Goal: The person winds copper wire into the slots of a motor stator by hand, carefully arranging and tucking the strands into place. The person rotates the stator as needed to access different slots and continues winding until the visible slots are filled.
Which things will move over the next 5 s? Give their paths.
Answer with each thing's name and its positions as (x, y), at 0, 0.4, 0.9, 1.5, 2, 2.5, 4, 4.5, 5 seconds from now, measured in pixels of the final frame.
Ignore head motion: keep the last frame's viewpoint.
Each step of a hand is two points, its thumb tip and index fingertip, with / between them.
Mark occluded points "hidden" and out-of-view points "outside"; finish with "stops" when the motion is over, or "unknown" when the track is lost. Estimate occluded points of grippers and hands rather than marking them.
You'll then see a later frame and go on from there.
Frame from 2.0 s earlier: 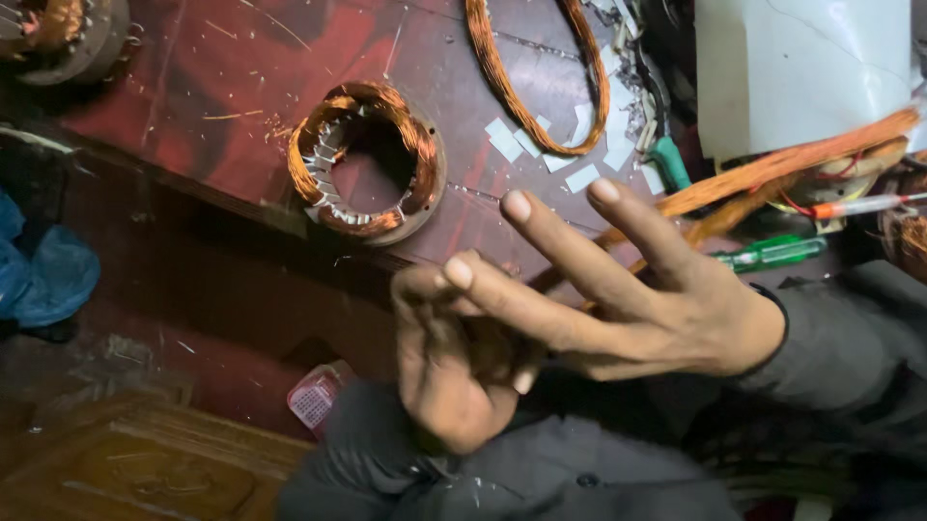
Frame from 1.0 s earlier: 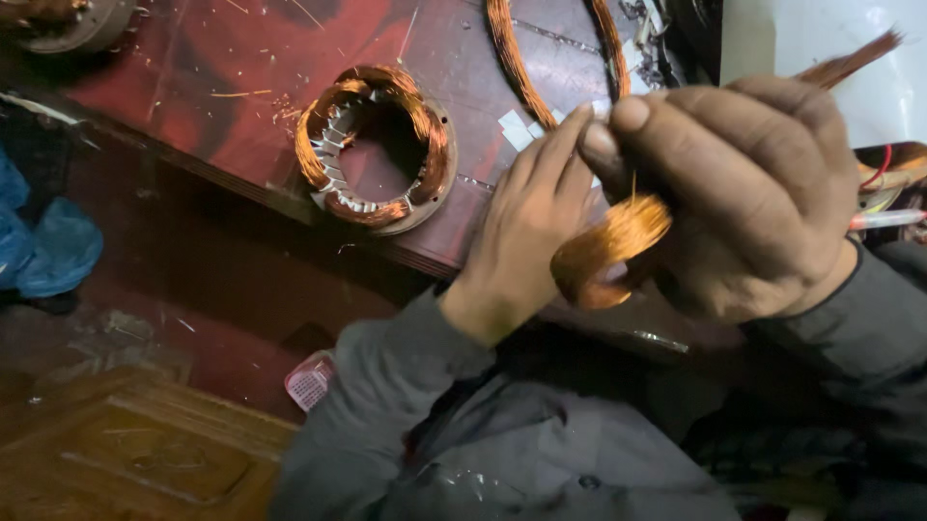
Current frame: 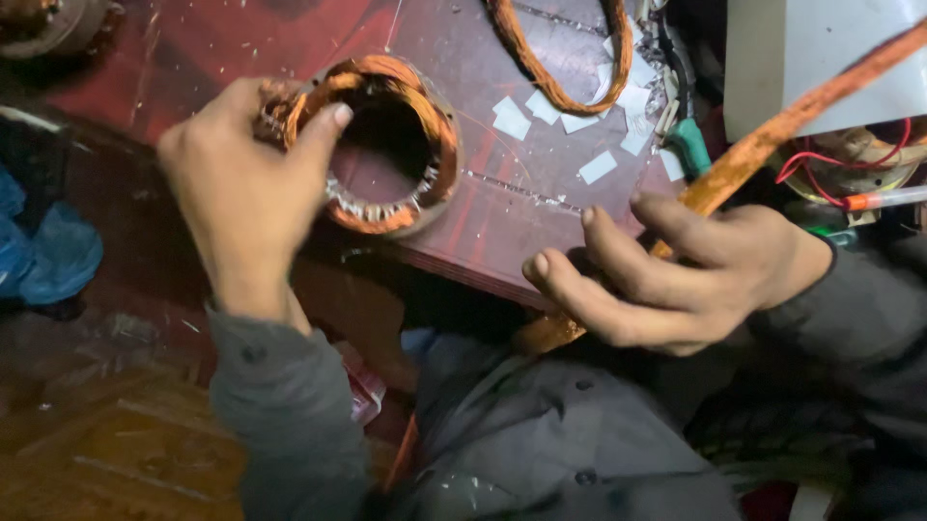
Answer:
round motor stator with copper windings: (369, 145) (479, 167) (505, 193) (527, 211) (525, 235) (519, 227) (514, 225) (528, 216) (511, 198)
long loop of bundled copper wire: (717, 185) (754, 239) (741, 204) (794, 163) (733, 210) (704, 219) (593, 241) (565, 247) (571, 239)
left hand: (340, 107)/(296, 91) (462, 183)/(409, 161) (540, 264)/(498, 234) (556, 328)/(548, 308) (483, 264)/(475, 196) (444, 229)/(453, 199) (475, 228)/(489, 201) (493, 212)/(508, 168) (481, 206)/(487, 176)
right hand: (579, 251)/(544, 244) (613, 282)/(586, 264) (631, 268)/(622, 239) (658, 248)/(606, 171) (583, 298)/(571, 263) (589, 281)/(585, 235) (648, 292)/(635, 208) (594, 234)/(577, 189) (591, 221)/(591, 181)

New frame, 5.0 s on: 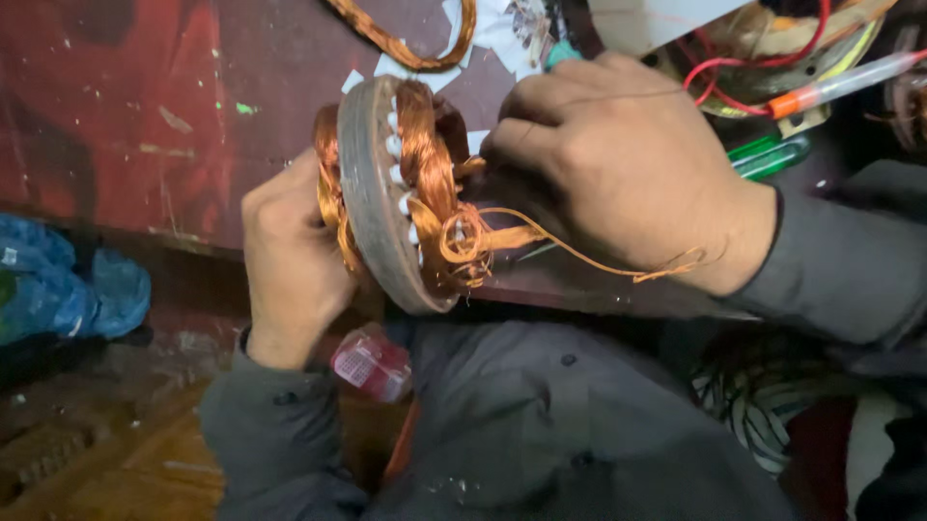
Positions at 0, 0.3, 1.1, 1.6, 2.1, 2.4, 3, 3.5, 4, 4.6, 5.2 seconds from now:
round motor stator with copper windings: (388, 195) (393, 187) (374, 206) (418, 210) (387, 196) (392, 182) (394, 193) (392, 201) (392, 193) (397, 185) (366, 180)
long loop of bundled copper wire: (492, 217) (492, 225) (459, 221) (473, 228) (486, 235) (488, 226) (496, 235) (488, 251) (484, 241) (491, 235) (450, 210)
left hand: (389, 201)/(380, 169) (392, 204)/(382, 167) (359, 205)/(344, 160) (400, 211)/(391, 164) (392, 212)/(379, 159) (397, 189)/(390, 138) (395, 196)/(380, 155) (396, 198)/(390, 165) (393, 199)/(392, 167) (405, 197)/(397, 160) (381, 210)/(382, 164)
right hand: (506, 193)/(492, 147) (491, 176)/(461, 139) (498, 202)/(472, 168) (499, 212)/(481, 155) (485, 188)/(476, 157) (469, 210)/(474, 151) (482, 197)/(481, 154) (475, 210)/(472, 171) (482, 218)/(478, 144) (480, 204)/(466, 141) (494, 202)/(470, 168)

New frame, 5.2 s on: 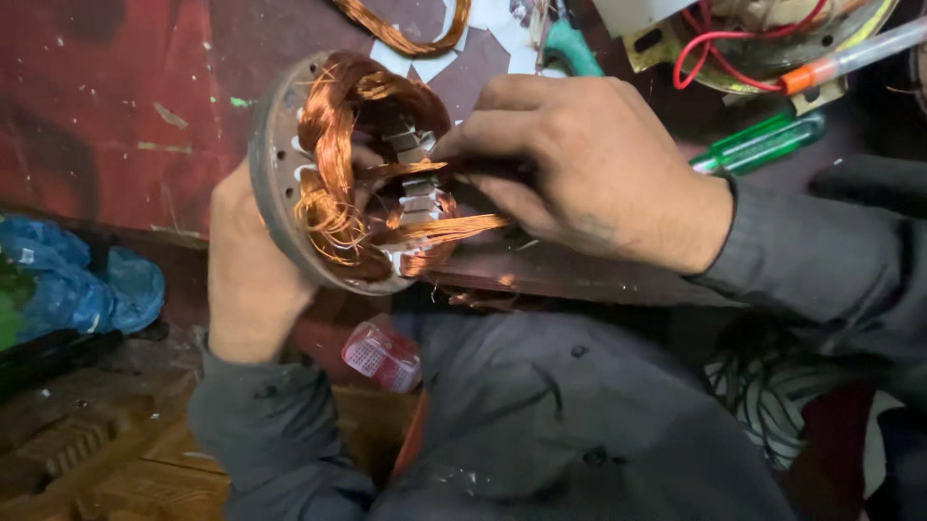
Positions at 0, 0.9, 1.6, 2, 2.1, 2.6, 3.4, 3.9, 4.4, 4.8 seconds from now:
round motor stator with copper windings: (350, 171) (393, 186) (376, 178) (418, 173) (403, 166) (406, 164) (396, 171) (374, 177) (383, 179) (380, 192)
long loop of bundled copper wire: (435, 200) (469, 213) (461, 212) (506, 221) (490, 219) (498, 223) (496, 226) (456, 228) (481, 231) (478, 240)
left hand: (367, 201)/(366, 155) (394, 202)/(398, 155) (400, 210)/(362, 134) (406, 197)/(387, 142) (408, 189)/(391, 146) (403, 183)/(388, 144) (390, 195)/(388, 147) (387, 206)/(366, 137) (386, 200)/(364, 137) (406, 201)/(364, 99)
right hand: (478, 190)/(452, 156) (475, 190)/(476, 136) (471, 190)/(461, 148) (480, 186)/(457, 133) (477, 192)/(456, 143) (504, 189)/(497, 132) (482, 193)/(473, 152) (447, 182)/(444, 143) (518, 194)/(458, 173) (497, 214)/(447, 177)

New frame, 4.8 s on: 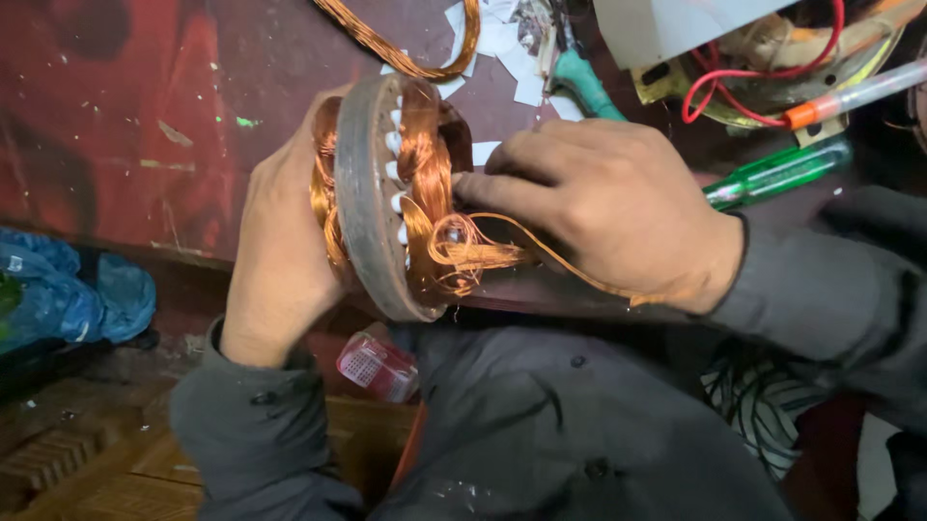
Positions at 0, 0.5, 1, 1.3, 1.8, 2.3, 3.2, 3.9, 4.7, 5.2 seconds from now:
round motor stator with copper windings: (388, 197) (370, 205) (402, 188) (397, 186) (395, 197) (391, 189) (397, 199) (404, 205) (402, 199) (374, 216)
long loop of bundled copper wire: (490, 249) (482, 238) (503, 256) (497, 259) (495, 257) (498, 227) (503, 247) (524, 256) (543, 212) (547, 230)
left hand: (414, 206)/(374, 99) (422, 183)/(385, 104) (405, 193)/(391, 75) (402, 197)/(387, 81) (355, 190)/(331, 123) (371, 196)/(370, 158) (390, 194)/(372, 123) (370, 187)/(373, 122) (378, 194)/(371, 130) (362, 180)/(357, 138)
right hand: (509, 221)/(458, 183) (549, 165)/(501, 126) (553, 189)/(476, 145) (556, 202)/(488, 163) (506, 194)/(508, 133) (531, 207)/(541, 156) (536, 213)/(476, 174) (573, 198)/(540, 170) (509, 336)/(468, 280) (441, 322)/(421, 280)

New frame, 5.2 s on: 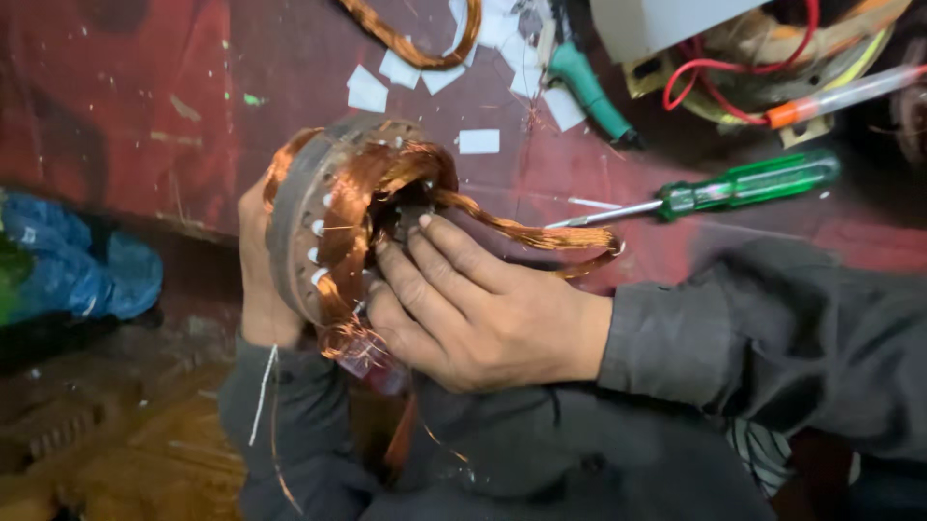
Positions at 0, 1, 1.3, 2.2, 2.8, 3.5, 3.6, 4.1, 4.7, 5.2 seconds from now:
round motor stator with copper windings: (358, 224) (377, 213) (378, 214) (382, 222) (375, 209) (368, 204) (381, 212) (386, 195) (384, 203) (397, 198)
long loop of bundled copper wire: (514, 243) (508, 247) (508, 245) (515, 258) (513, 248) (507, 249) (518, 251) (462, 227) (451, 246) (462, 240)
left hand: (348, 191)/(346, 153) (364, 196)/(353, 156) (372, 204)/(357, 158) (358, 204)/(346, 163) (355, 195)/(343, 158) (348, 180)/(340, 143) (347, 176)/(341, 140) (388, 209)/(362, 153) (394, 229)/(341, 131) (390, 239)/(328, 129)
right hand: (408, 323)/(391, 283) (618, 158)/(608, 92) (611, 132)/(613, 89) (489, 31)/outside (505, 262)/(516, 225) (572, 254)/(581, 211) (593, 249)/(605, 205) (500, 244)/(484, 189) (496, 255)/(459, 222) (505, 237)/(474, 216)

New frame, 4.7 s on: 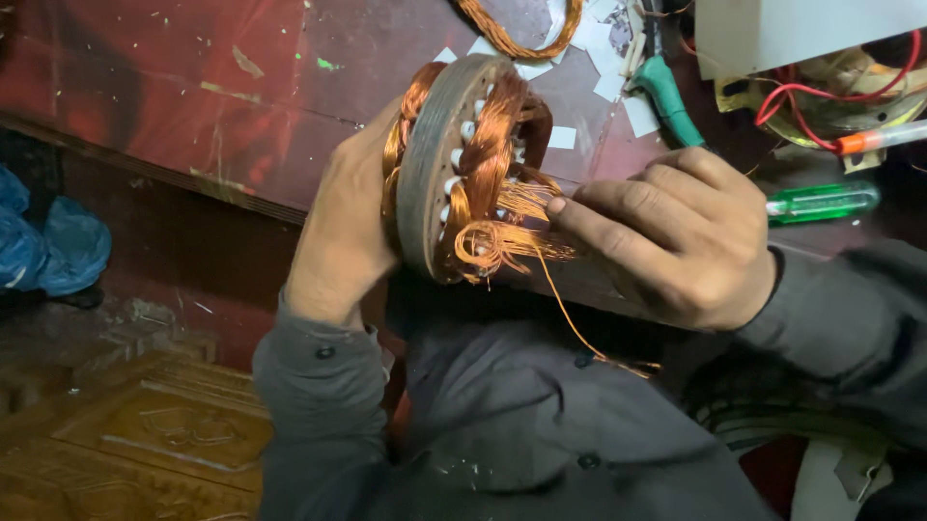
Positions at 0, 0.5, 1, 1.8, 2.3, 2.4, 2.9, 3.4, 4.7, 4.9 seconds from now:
round motor stator with copper windings: (463, 168) (468, 166) (467, 167) (485, 180) (480, 170) (480, 169) (482, 174) (480, 168) (460, 164) (458, 169)
long loop of bundled copper wire: (536, 217) (541, 214) (539, 210) (561, 221) (556, 215) (558, 214) (569, 229) (568, 219) (530, 226) (541, 229)
left hand: (463, 197)/(441, 85) (448, 208)/(416, 84) (439, 196)/(433, 80) (439, 172)/(457, 116) (395, 169)/(419, 94) (394, 162)/(408, 88) (398, 141)/(421, 109) (398, 150)/(416, 107) (455, 172)/(460, 114) (413, 175)/(423, 133)
right hand: (579, 231)/(564, 191) (590, 215)/(580, 186) (590, 207)/(583, 153) (588, 211)/(587, 135) (585, 182)/(603, 121) (596, 160)/(608, 107) (648, 183)/(599, 130) (682, 177)/(620, 123) (539, 218)/(534, 162) (539, 216)/(536, 164)

